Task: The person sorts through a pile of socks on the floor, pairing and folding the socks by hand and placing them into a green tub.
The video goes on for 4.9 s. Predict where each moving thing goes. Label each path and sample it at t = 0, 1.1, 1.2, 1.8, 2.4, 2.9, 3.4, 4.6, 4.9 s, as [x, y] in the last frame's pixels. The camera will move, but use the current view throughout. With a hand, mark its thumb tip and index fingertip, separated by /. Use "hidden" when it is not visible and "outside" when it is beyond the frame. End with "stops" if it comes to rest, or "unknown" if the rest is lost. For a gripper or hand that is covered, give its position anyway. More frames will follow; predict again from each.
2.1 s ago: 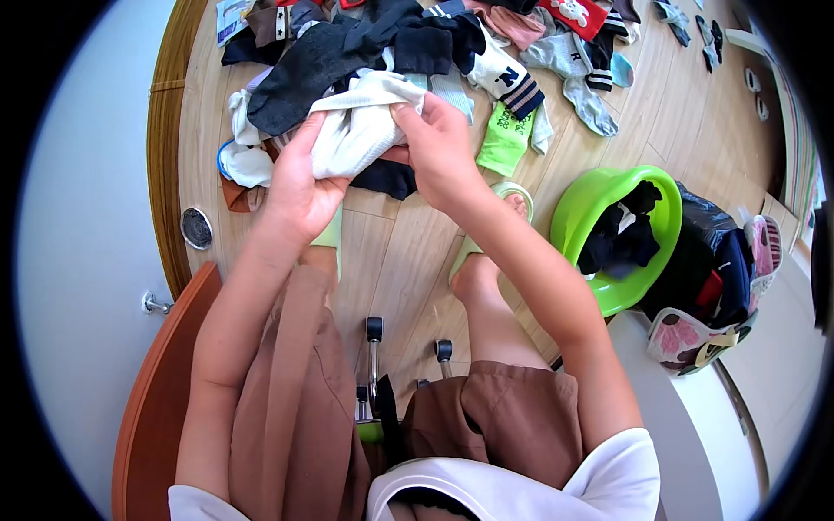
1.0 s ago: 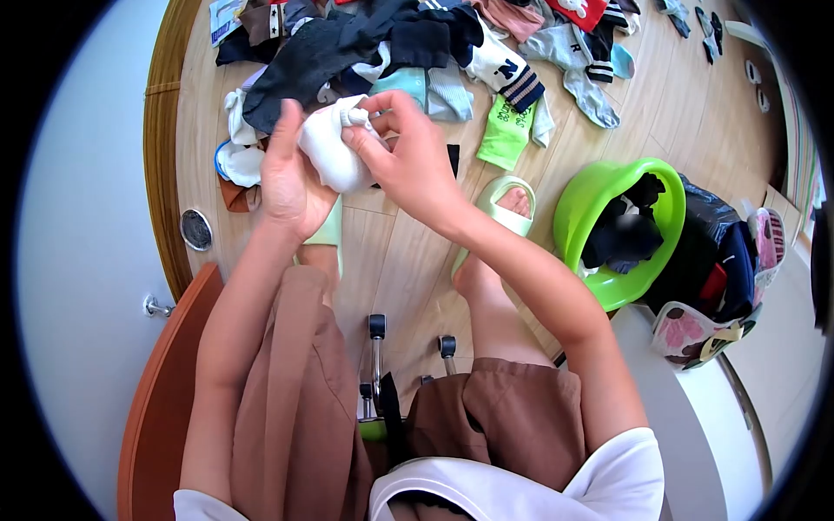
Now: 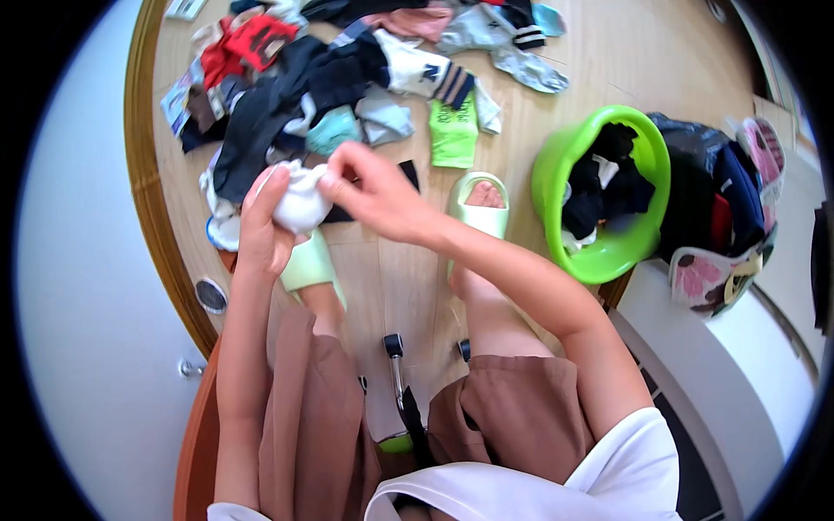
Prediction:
white sock pair: [300, 198] [607, 243] stops
red sock with white bunny: outside outside outside outside outside [342, 31] stops
pale grey sock: hidden hidden hidden hidden hidden outside outside [438, 75] [438, 75]
left hand: [274, 172]/[289, 166] [340, 170]/[310, 134] [342, 168]/[316, 130] [340, 177]/[322, 104] [341, 171]/[323, 127] [338, 156]/[322, 139] [336, 151]/[321, 128] [341, 167]/[331, 136] [340, 166]/[330, 134]
right hand: [318, 191]/[335, 179] [633, 230]/[637, 235] [639, 226]/[644, 228] [517, 104]/[521, 86] outside [364, 79]/[360, 72] outside [529, 26]/[526, 19] [503, 32]/[503, 19]

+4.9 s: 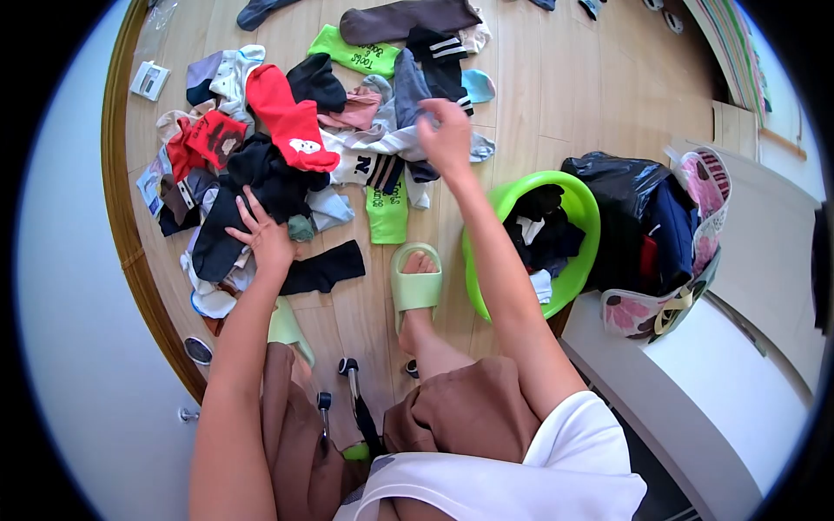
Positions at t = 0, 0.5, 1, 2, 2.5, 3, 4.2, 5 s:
red sock with white bunny: [289, 119] [332, 99] [363, 80] stops
red sock with brown bear: [206, 142] [206, 142] [206, 142] [206, 142] [246, 127] [276, 159] stops
brown sock with white band: [179, 199] [179, 199] [179, 199] [179, 199] [206, 184] [240, 168] [228, 156] [228, 156]
long charcoal sock: [218, 241] [218, 241] [218, 241] [218, 241] [218, 241] [218, 241] [238, 214] [242, 232]
left hand: [295, 247]/[284, 219] [287, 227]/[268, 208] [299, 245]/[269, 210] [279, 154]/[282, 126] [232, 148]/[217, 103] [264, 196]/[264, 171] [247, 254]/[240, 243] [176, 239]/[180, 235]
right hand: [425, 118]/[424, 105] [378, 103]/[383, 90] [360, 146]/[367, 129] [359, 147]/[361, 132] stops

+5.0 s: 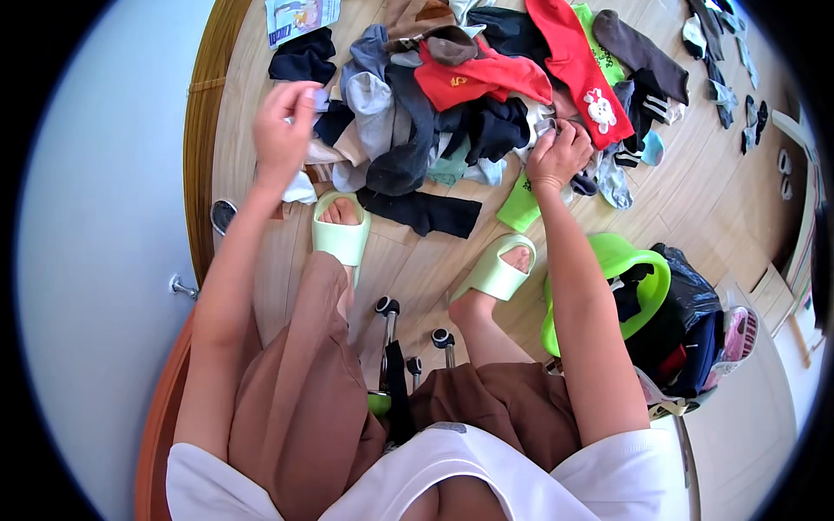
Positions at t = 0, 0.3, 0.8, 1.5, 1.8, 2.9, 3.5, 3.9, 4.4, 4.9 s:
red sock with brown bear: [480, 77] [480, 77] [480, 77] [480, 77] [480, 77] [480, 77] [505, 75] [561, 96] stops
light blue ankle sock: [486, 171] [486, 171] [486, 171] [486, 165] [494, 182] [437, 225] [423, 226] stops
light blue ankle sock: [458, 35] [458, 35] [458, 35] [458, 35] [458, 35] [458, 35] [458, 35] [458, 35] [433, 66] [390, 144]
long charcoal sock: [405, 133] [405, 133] [405, 133] [379, 140] [365, 156] stops
left hand: [311, 91]/[317, 90] [320, 160]/[325, 129] [402, 188]/[428, 159] [351, 164]/[356, 152] [405, 203]/[412, 197] [394, 226]/[390, 217] [381, 137]/[387, 114] [381, 131]/[389, 110] [384, 128]/[365, 86] [375, 173]/[365, 180]
right hand: [550, 130]/[559, 121] [550, 130]/[559, 122] [550, 132]/[559, 124] [481, 172]/[500, 156] [513, 180]/[508, 179] [495, 217]/[504, 206] [534, 68]/[533, 50] [468, 69]/[480, 40] [478, 66]/[455, 69] [442, 180]/[443, 158]

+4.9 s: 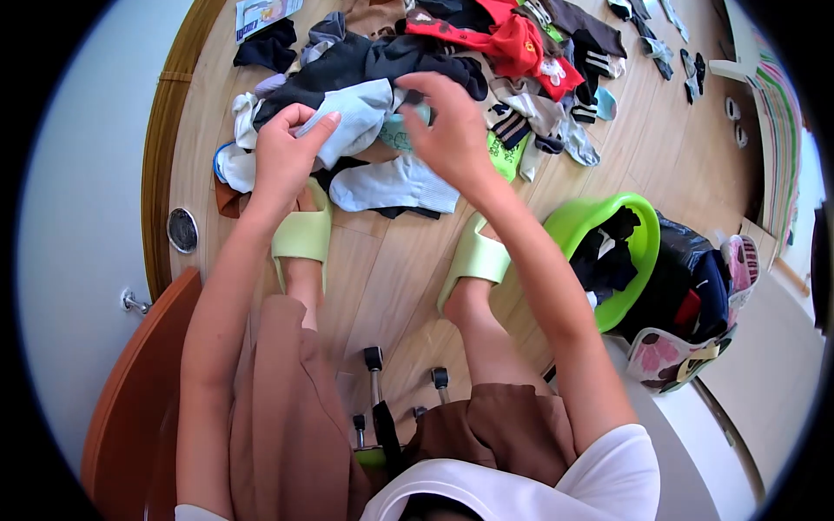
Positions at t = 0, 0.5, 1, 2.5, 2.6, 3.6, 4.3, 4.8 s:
light blue ankle sock: [394, 186] [394, 186] [394, 186] [411, 193] [418, 194] [365, 240] [359, 258] [361, 230]
light blue ankle sock: [349, 115] [359, 150] [405, 184] [400, 185] [413, 187] [370, 232] [361, 250] [363, 222]
left hand: [336, 114]/[325, 127] [356, 148]/[349, 98] [341, 187]/[346, 179] [365, 222]/[377, 208] [384, 229]/[392, 210] [368, 206]/[360, 163] [353, 221]/[354, 215] [343, 224]/[352, 186]
right hand: [406, 112]/[406, 87] [378, 157]/[362, 134] [469, 197]/[464, 186] [403, 229]/[403, 199] [402, 227]/[398, 201] [380, 304]/[358, 307] [380, 309]/[360, 310] [380, 288]/[365, 272]

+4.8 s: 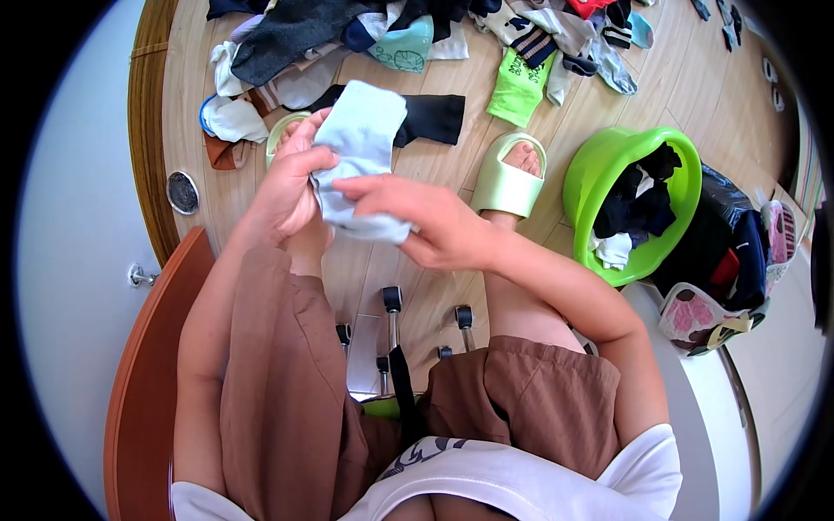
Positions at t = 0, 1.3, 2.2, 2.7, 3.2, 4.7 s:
light blue ankle sock: [356, 163] [385, 157] [371, 123] [376, 122] [369, 101] [413, 124]
light blue ankle sock: [358, 154] [388, 151] [371, 119] [375, 117] [369, 97] [413, 122]
left hand: [335, 158]/[345, 114] [378, 156]/[378, 146] [356, 139]/[369, 115] [379, 129]/[387, 117] [339, 96]/[359, 85] [374, 123]/[368, 113]
right hand: [379, 230]/[355, 212] [404, 161]/[402, 116] [389, 153]/[384, 124] [395, 134]/[392, 122] [425, 79]/[408, 83] [415, 128]/[405, 98]

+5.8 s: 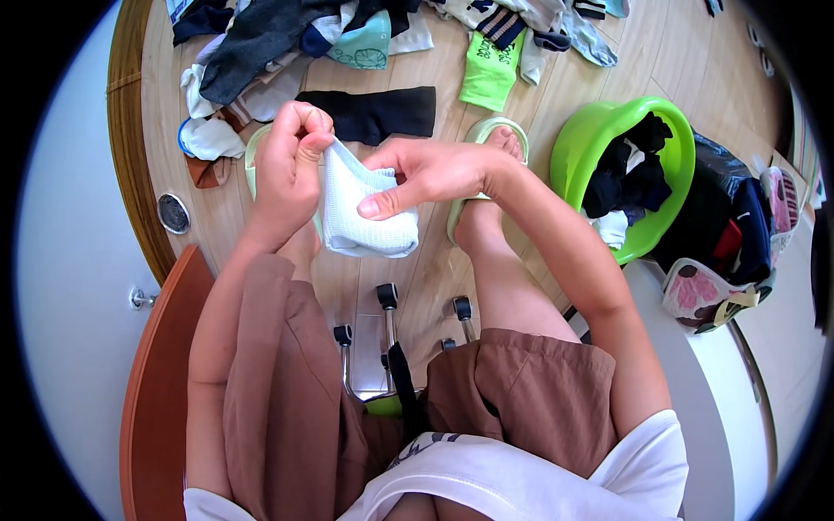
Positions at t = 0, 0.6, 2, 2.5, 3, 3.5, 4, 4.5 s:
light blue ankle sock: [362, 208] [337, 144] [455, 105] [640, 129] stops
light blue ankle sock: [362, 208] [337, 141] [455, 105] [640, 129] stops
left hand: [328, 128]/[317, 135] [346, 140]/[342, 116] [419, 62]/[428, 54] [433, 87]/[442, 81] [402, 61]/[410, 58] [377, 21]/[386, 22] outside outside
right hand: [355, 212]/[356, 215] [363, 135]/[373, 111] [475, 123]/[485, 100] [636, 158]/[634, 158] [624, 120]/[633, 111] [539, 17]/[581, 5] outside outside

